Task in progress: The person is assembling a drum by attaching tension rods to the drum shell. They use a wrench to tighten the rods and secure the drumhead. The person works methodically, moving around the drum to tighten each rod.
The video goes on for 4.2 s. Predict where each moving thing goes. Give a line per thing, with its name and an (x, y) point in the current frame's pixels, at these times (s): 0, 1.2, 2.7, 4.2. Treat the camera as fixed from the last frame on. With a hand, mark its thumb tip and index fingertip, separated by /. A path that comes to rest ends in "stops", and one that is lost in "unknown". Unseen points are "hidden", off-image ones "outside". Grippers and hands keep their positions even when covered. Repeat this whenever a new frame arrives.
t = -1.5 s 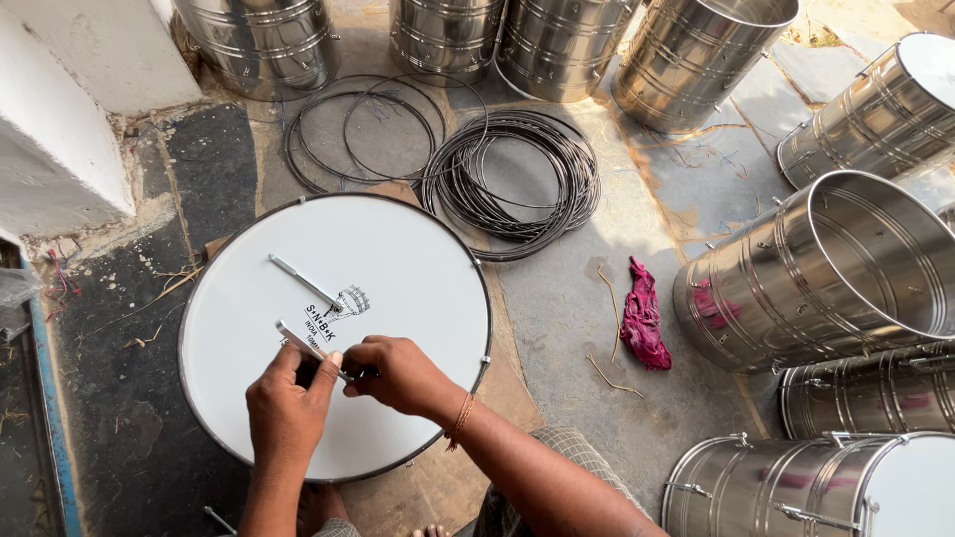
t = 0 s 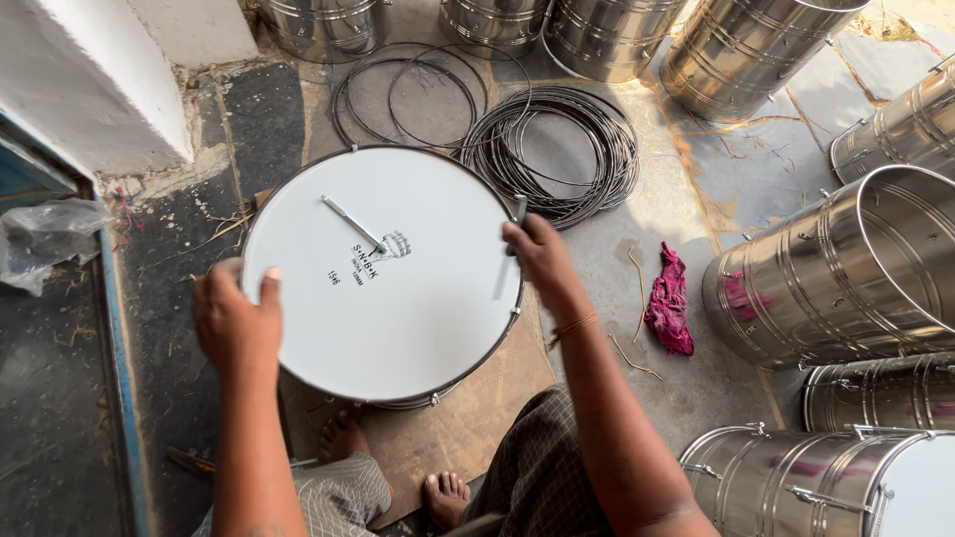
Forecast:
steel drum with white printed drumhead: (382, 277) (347, 229) (354, 239) (367, 234)
hooked metal tension rod: (512, 246) (511, 270) (473, 288) hidden
left hand: (277, 280)/(239, 272) (457, 282)/(438, 289) (484, 256)/(472, 261) (509, 255)/(490, 211)
right hand: (509, 227)/(507, 243) (505, 267)/(517, 268) (467, 304)/(480, 294) (471, 325)/(475, 317)

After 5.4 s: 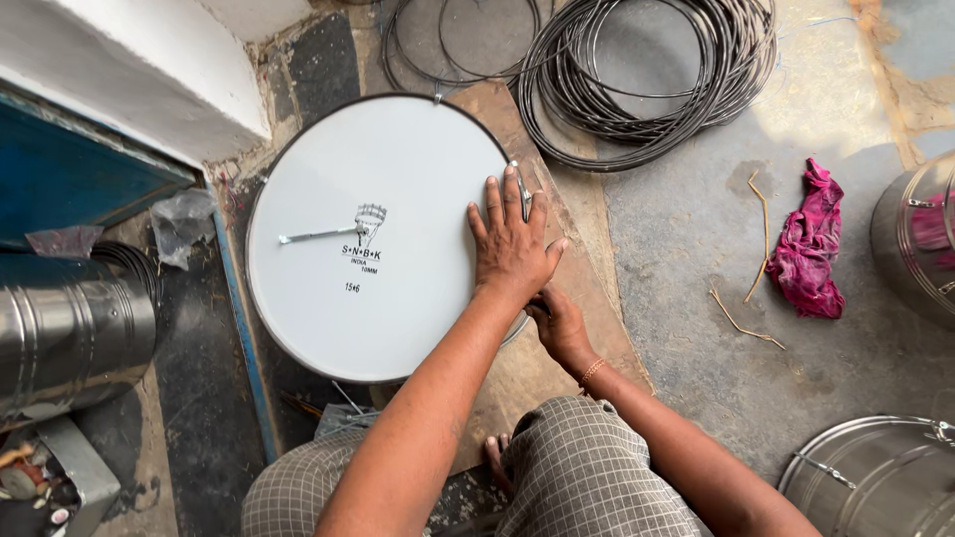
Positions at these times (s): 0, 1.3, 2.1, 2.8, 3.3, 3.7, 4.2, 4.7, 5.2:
steel drum with white printed drumhead: (388, 239) (374, 249) (354, 249) (334, 311) stops
hooked metal tension rod: (321, 234) (321, 234) (321, 234) (321, 234) (321, 234) (403, 258) (360, 268) (375, 280) (370, 289)
left hand: (565, 243)/(538, 192) (555, 247)/(529, 195) (554, 248)/(531, 194) (407, 244)/(370, 222) (425, 232)/(403, 233) (434, 250)/(434, 251) (381, 259)/(382, 263) (397, 272)/(396, 279) (405, 285)/(400, 298)
right hand: (525, 308)/(528, 288) (515, 311)/(517, 294) (527, 301)/(524, 286) (525, 327)/(529, 313) (460, 216)/(467, 207) (450, 277)/(463, 248) (429, 304)/(408, 284) (429, 309)/(423, 288) (403, 322)/(408, 290)

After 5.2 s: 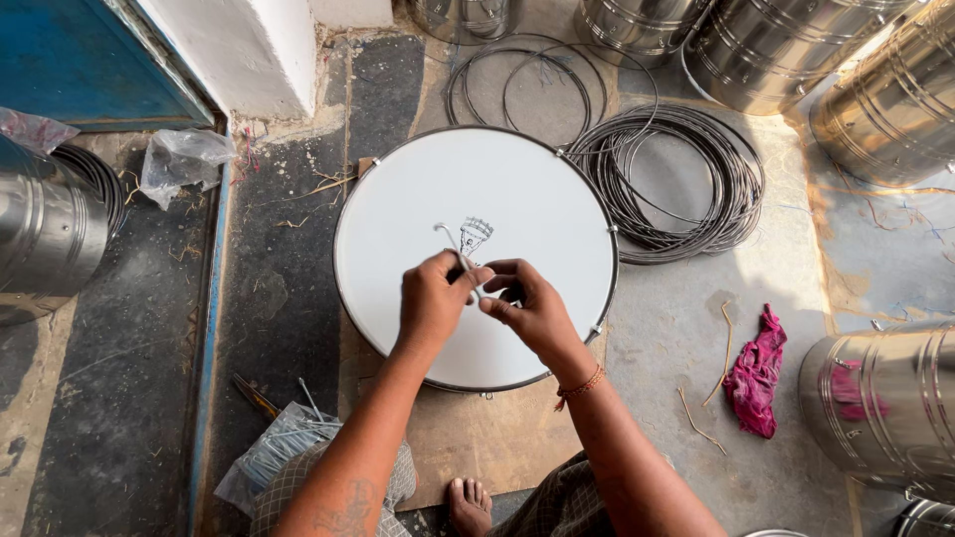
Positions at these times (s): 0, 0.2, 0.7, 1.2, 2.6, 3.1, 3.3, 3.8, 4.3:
steel drum with white printed drumhead: (475, 260) (475, 260) (480, 241) (443, 226) (442, 213) (442, 207) (448, 206) (450, 204) (462, 204)
hooked metal tension rod: (463, 261) (496, 251) (627, 259) (629, 235) (576, 284) (573, 284) (577, 288) hidden hidden
left hand: (491, 268)/(474, 281) (481, 259)/(454, 269) (359, 249)/(344, 252) (510, 283)/(500, 279) (540, 267)/(529, 267) (554, 266)/(544, 270) (567, 248)/(554, 255) (606, 262)/(590, 201) (611, 266)/(591, 211)
right hand: (481, 300)/(486, 275) (496, 288)/(498, 276) (602, 279)/(621, 284) (616, 243)/(606, 244) (549, 309)/(558, 298) (542, 304)/(553, 300) (536, 305)/(549, 302) (553, 334)/(555, 331) (530, 321)/(543, 311)

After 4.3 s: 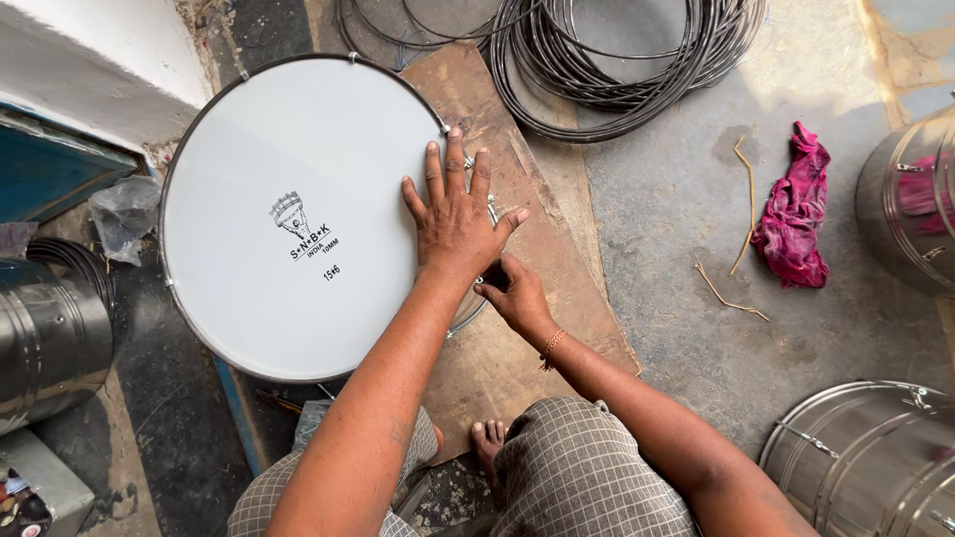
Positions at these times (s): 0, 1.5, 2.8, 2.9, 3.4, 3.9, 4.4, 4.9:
steel drum with white printed drumhead: (318, 219) (306, 226) (301, 223) (301, 225) (313, 229) (233, 300) stops
left hand: (525, 215)/(482, 154) (513, 224)/(475, 167) (516, 221)/(478, 166) (516, 222)/(477, 167) (530, 220)/(492, 156) (199, 296)/(192, 288) (358, 388)/(361, 374) (369, 395)/(371, 392)
right hand: (477, 289)/(489, 272) (544, 216)/(562, 200) (468, 284)/(467, 269) (468, 284)/(468, 273) (491, 278)/(488, 264) (597, 345)/(590, 319) (599, 393)/(597, 371) (606, 398)/(611, 380)

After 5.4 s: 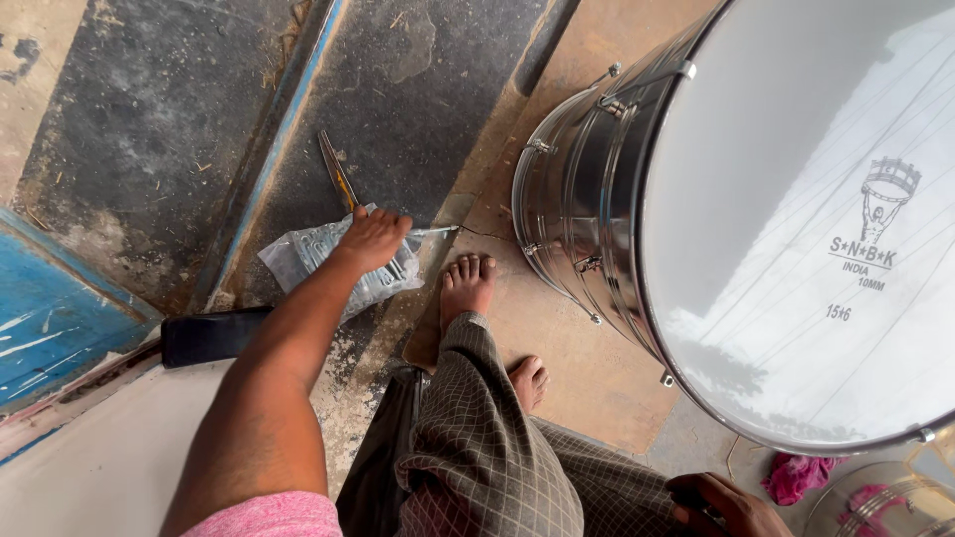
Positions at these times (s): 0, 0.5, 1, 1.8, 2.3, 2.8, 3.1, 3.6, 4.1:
hooked metal tension rod: hidden hidden hidden (879, 200) (832, 313) (832, 243) (834, 252) (829, 267) (878, 354)
bunch of metal tension rods: (418, 233) (428, 216) (792, 93) (944, 216) stops
left hand: (388, 231)/(399, 228) (404, 222)/(412, 213) (707, 148)/(702, 105) outside/(932, 167) (898, 355)/(871, 343) (875, 282)/(841, 270) (880, 288)/(837, 272) (882, 313)/(835, 297) (831, 359)/(804, 332)
right hand: (678, 505)/(674, 482) (682, 493)/(677, 474) (682, 513)/(679, 487) (643, 513)/(643, 491) (822, 354)/(856, 321) (844, 370)/(887, 338) (819, 372)/(857, 334) (796, 349)/(808, 322) (913, 401)/(901, 364)

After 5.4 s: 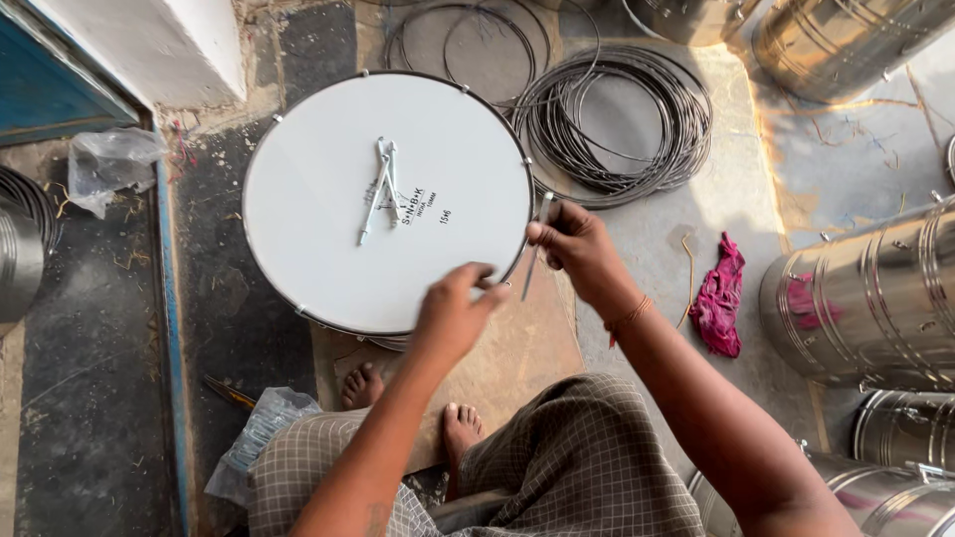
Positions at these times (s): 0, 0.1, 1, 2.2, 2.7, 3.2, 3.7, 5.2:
steel drum with white printed drumhead: (388, 204) (388, 204) (388, 204) (449, 156) (479, 158) (486, 159) (485, 161) (461, 159)
hooked metal tension rod: (536, 246) (533, 253) (520, 270) hidden hidden hidden hidden hidden
left hand: (506, 286)/(492, 272) (529, 283)/(522, 282) (458, 222)/(450, 221) (556, 240)/(528, 170) (554, 239)/(530, 183) stops
right hand: (532, 226)/(541, 231) (529, 237)/(534, 237) (520, 269)/(533, 263) (507, 310)/(507, 299) (491, 296)/(503, 282) (486, 294)/(500, 276) (490, 293)/(500, 279) (503, 278)/(513, 256)

